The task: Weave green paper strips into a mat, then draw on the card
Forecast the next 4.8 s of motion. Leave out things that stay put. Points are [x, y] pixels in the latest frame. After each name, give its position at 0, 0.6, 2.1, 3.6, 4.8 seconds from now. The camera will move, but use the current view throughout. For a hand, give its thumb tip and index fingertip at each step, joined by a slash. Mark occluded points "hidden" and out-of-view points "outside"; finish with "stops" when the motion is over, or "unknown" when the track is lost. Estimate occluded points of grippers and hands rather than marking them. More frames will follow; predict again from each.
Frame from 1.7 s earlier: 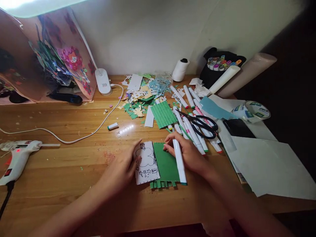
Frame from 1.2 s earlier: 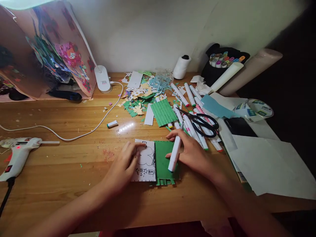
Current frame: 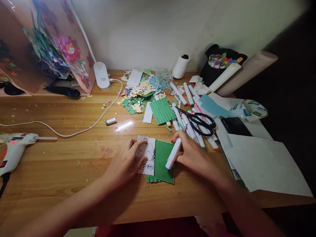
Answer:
white marker with teal end: [173, 153] [176, 149] [174, 146] [196, 149] [183, 146]
left hand: [144, 155]/[147, 143] [145, 157]/[147, 144] [154, 165]/[156, 144] stops
right hand: [175, 154]/[175, 144] [168, 139]/[176, 139] [168, 137]/[174, 136] [179, 132]/[181, 125] [163, 141]/[163, 139]

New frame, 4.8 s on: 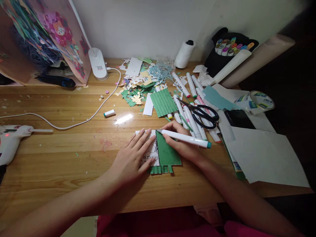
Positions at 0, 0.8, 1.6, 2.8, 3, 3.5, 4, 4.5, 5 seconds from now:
white marker with teal end: [185, 138] [190, 140] [193, 153] [191, 154] [191, 152] [192, 137] [189, 139] stops
right hand: [164, 134]/[164, 132] [167, 146]/[167, 144] [172, 155]/[169, 154] [173, 165]/[169, 165] [174, 164]/[170, 162] [169, 134]/[168, 132] [167, 135]/[166, 132] stops

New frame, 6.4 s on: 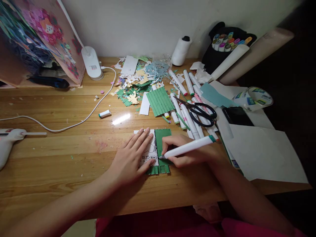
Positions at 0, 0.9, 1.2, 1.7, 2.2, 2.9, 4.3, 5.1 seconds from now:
white marker with teal end: [189, 147] [188, 145] [188, 144] [193, 133] [188, 136] [186, 137] [183, 147] [185, 135]
right hand: [170, 158]/[168, 157] [174, 163]/[172, 159] [174, 162]/[172, 158] [167, 132]/[168, 131] [165, 131]/[166, 130] [164, 133]/[165, 132] [171, 162]/[171, 159] [174, 154]/[173, 150]

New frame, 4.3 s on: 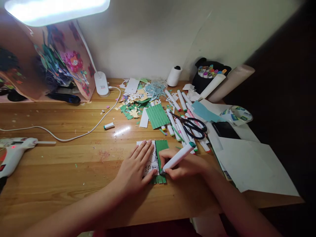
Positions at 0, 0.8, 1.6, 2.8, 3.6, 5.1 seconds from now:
white marker with teal end: [178, 157] [179, 146] [192, 157] [183, 168] [185, 148] [184, 147]
right hand: [168, 172]/[168, 169] [170, 163]/[170, 159] [168, 147]/[167, 138] [168, 157]/[162, 151] [165, 143]/[166, 143] [164, 141]/[167, 143]

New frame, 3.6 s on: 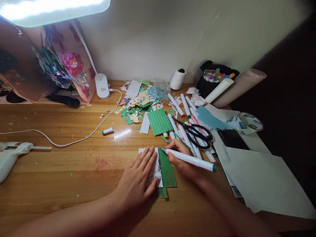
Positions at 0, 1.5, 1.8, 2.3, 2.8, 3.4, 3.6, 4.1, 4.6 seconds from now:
white marker with teal end: [190, 159] [189, 158] [188, 157] [189, 156] [191, 156] [190, 156] [191, 156] [190, 176] [179, 175]
right hand: [167, 152]/[168, 151] [167, 149]/[169, 152] [167, 150]/[170, 152] [168, 148]/[170, 151] [169, 147]/[171, 150] [169, 148]/[171, 150] [168, 148]/[170, 151] [172, 154]/[166, 152] [168, 176]/[162, 155]

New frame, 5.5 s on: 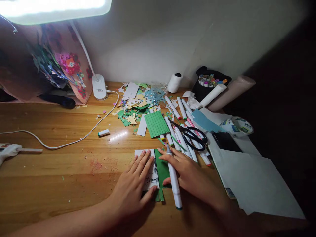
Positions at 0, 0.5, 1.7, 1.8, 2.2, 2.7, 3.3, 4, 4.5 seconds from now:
white marker with teal end: [174, 179] [173, 181] [184, 162] [183, 161] [185, 158] [182, 158] stops
left hand: [154, 184]/[155, 158] [150, 180]/[157, 156] [154, 182]/[156, 157] stops
right hand: [165, 181]/[159, 159] [166, 181]/[158, 163] [164, 152]/[161, 149] [164, 151]/[163, 148] [166, 151]/[167, 152] [163, 153]/[164, 153] stops

